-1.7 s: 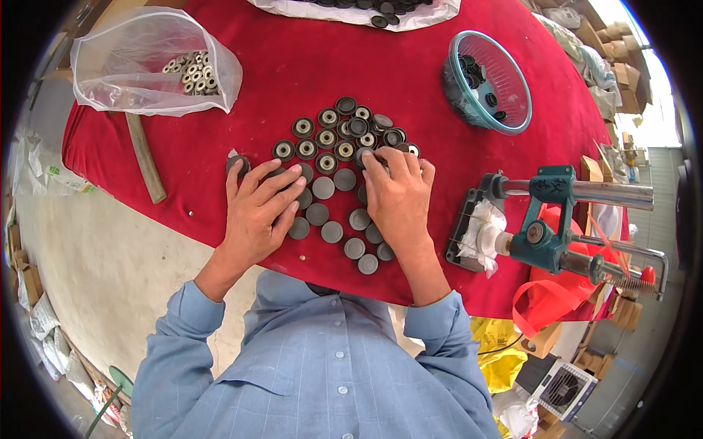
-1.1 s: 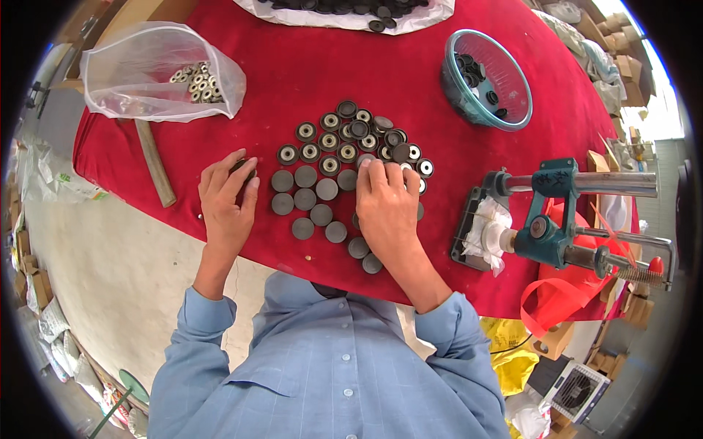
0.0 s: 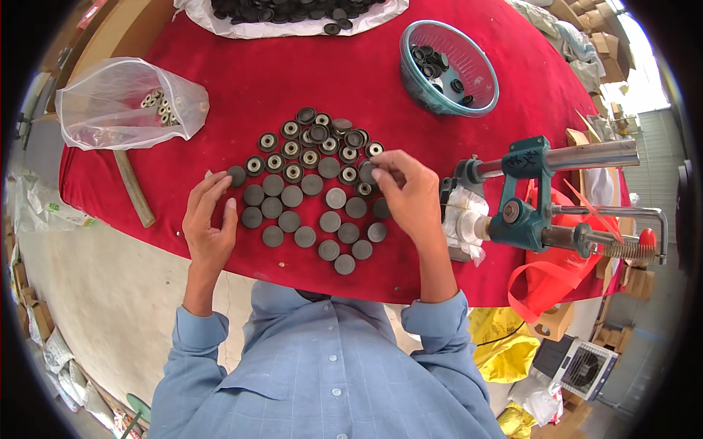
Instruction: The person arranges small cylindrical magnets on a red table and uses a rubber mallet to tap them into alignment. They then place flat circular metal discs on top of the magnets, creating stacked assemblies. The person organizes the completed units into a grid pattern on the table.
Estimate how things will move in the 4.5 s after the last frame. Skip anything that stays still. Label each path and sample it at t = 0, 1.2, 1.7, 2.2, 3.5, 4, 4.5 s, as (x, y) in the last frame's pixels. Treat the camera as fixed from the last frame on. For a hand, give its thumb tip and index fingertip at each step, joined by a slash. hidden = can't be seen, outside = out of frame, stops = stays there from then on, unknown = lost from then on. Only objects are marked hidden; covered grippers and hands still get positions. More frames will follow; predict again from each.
dark round cap: (342, 125) (342, 125) (342, 125) (342, 125) (312, 145) (294, 168) (292, 175)
dark round cap: (356, 138) (356, 138) (358, 154) (352, 172) hidden hidden (329, 170)
dark round cap: (369, 171) (353, 177) stops
left hand: (228, 199)/(229, 177) (227, 204)/(229, 185) (228, 204)/(230, 186) (230, 204)/(231, 188) stops
right hand: (376, 174)/(376, 160) (375, 163)/(381, 138) (362, 161)/(366, 144) (356, 187)/(354, 174) (321, 157)/(321, 142) (318, 193)/(301, 171) (316, 202)/(303, 176)

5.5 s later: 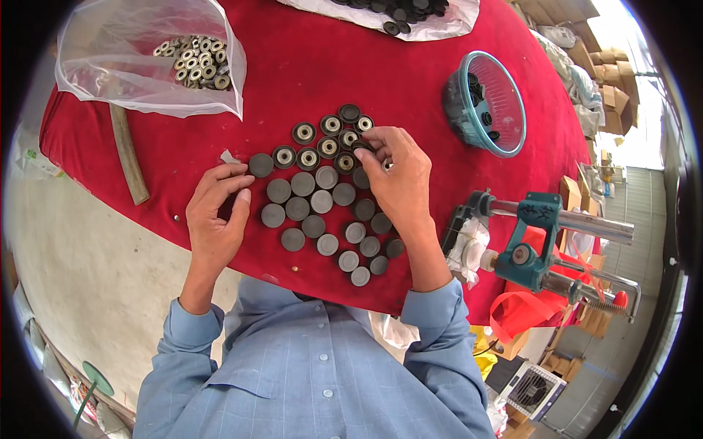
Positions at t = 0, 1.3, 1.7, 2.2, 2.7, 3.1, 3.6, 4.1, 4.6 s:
dark round cap: (349, 113) (354, 113) (427, 189) (410, 198) stops
dark round cap: (362, 147) (350, 164) stops
left hand: (243, 193)/(249, 178) (242, 190)/(249, 178) (238, 189)/(245, 178) (236, 186)/(243, 177) (281, 190)/(296, 171) (485, 111)/(490, 86) (448, 124)/(464, 91) (481, 108)/(480, 99) (418, 78)/(416, 71)
right hand: (357, 154)/(363, 136) (358, 116)/(363, 104) (426, 196)/(431, 185) (408, 221)/(406, 197) (416, 205)/(417, 189) (407, 200)/(415, 182) (398, 199)/(407, 188) (401, 195)/(409, 186) (406, 193)/(410, 186)

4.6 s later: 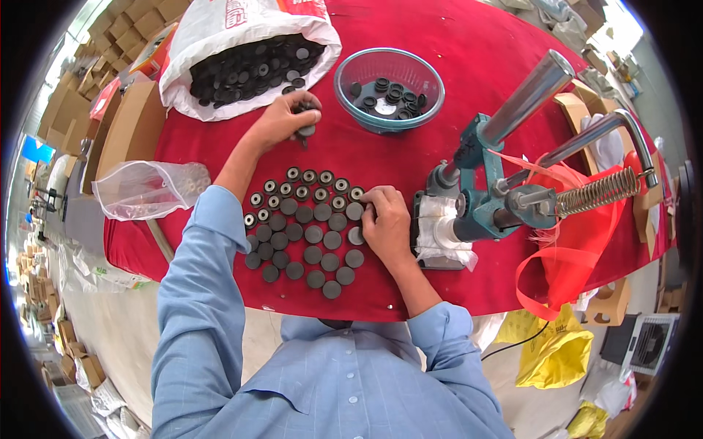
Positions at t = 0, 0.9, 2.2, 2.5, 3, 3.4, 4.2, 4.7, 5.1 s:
dark round cap: (304, 123) (258, 170) (229, 174) (229, 174) (229, 174) (229, 174) (250, 203) (252, 215) (263, 212)
dark round cap: hidden (303, 157) (303, 157) (303, 157) (303, 157) (303, 157) (303, 157) (305, 158) (343, 173)
dark round cap: hidden (324, 152) (380, 173) (378, 191) (369, 192) (370, 194) hidden hidden hidden
left hand: (320, 115)/(320, 110) (257, 161)/(260, 153) (258, 230)/(258, 214) (246, 241)/(256, 218) (247, 242)/(258, 218) (245, 238)/(252, 214) (260, 214)/(254, 200) (262, 226)/(255, 211) (272, 226)/(269, 212)
right hand: (369, 207)/(366, 200) (317, 160)/(325, 144) (375, 179)/(377, 164) (374, 197)/(376, 183) (374, 204)/(366, 187) (388, 220)/(367, 192) (337, 177)/(333, 159) (319, 164)/(302, 152) (348, 184)/(346, 163)

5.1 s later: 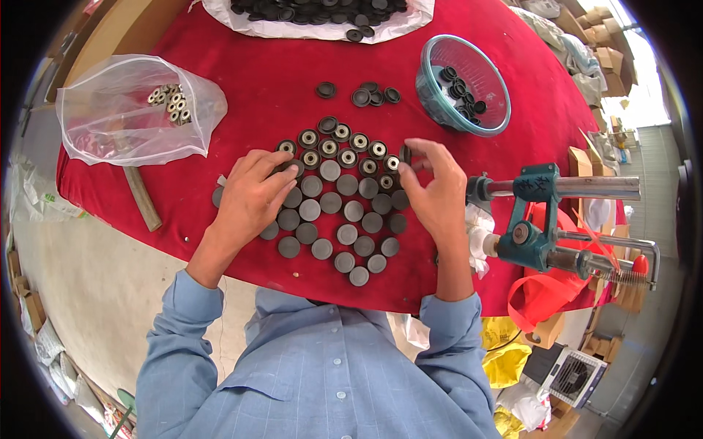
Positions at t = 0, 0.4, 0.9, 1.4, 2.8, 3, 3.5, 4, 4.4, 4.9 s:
dark round cap: (326, 90) (326, 90) (326, 90) (326, 85) (292, 148) (292, 146) (291, 146) hidden hidden hidden
dark round cap: (405, 154) (393, 182) (388, 179) (387, 180) hidden hidden hidden hidden hidden hidden
dark round cap: (327, 125) (327, 125) (327, 125) (327, 125) (340, 120) (384, 145) (373, 159) (367, 163) stops
left hand: (290, 186)/(293, 168) (287, 197)/(292, 175) (288, 194)/(292, 170) (324, 93)/(330, 77) (276, 171)/(293, 148) (277, 180)/(289, 151) (290, 174)/(293, 146) (351, 112)/(345, 90) (358, 113)/(355, 89) (352, 108)/(355, 94)
right hand: (403, 166)/(409, 144) (390, 192)/(397, 176) (394, 201)/(387, 178) (392, 209)/(385, 180) (341, 122)/(343, 104) (382, 149)/(383, 135) (374, 168)/(374, 158) (373, 183)/(366, 166) (370, 190)/(367, 170) (370, 190)/(365, 168)

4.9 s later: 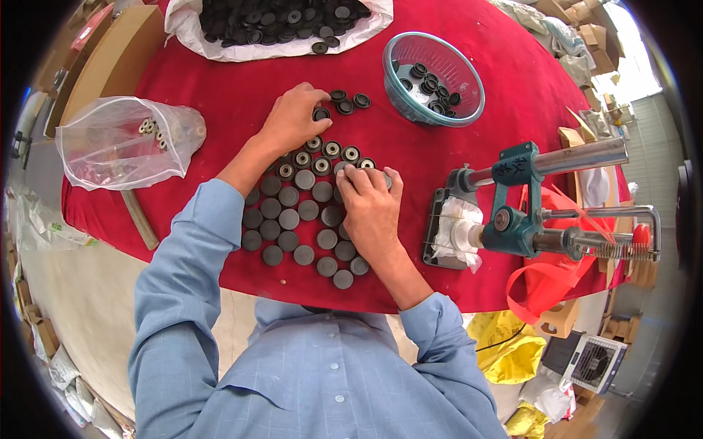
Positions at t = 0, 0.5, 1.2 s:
dark round cap: (321, 114) (286, 166) (286, 169)
left hand: (326, 118)/(328, 104) (285, 171)/(291, 157) (284, 195)/(286, 176)
right hand: (350, 194)/(342, 174) (351, 192)/(342, 172) (371, 121)/(368, 98)

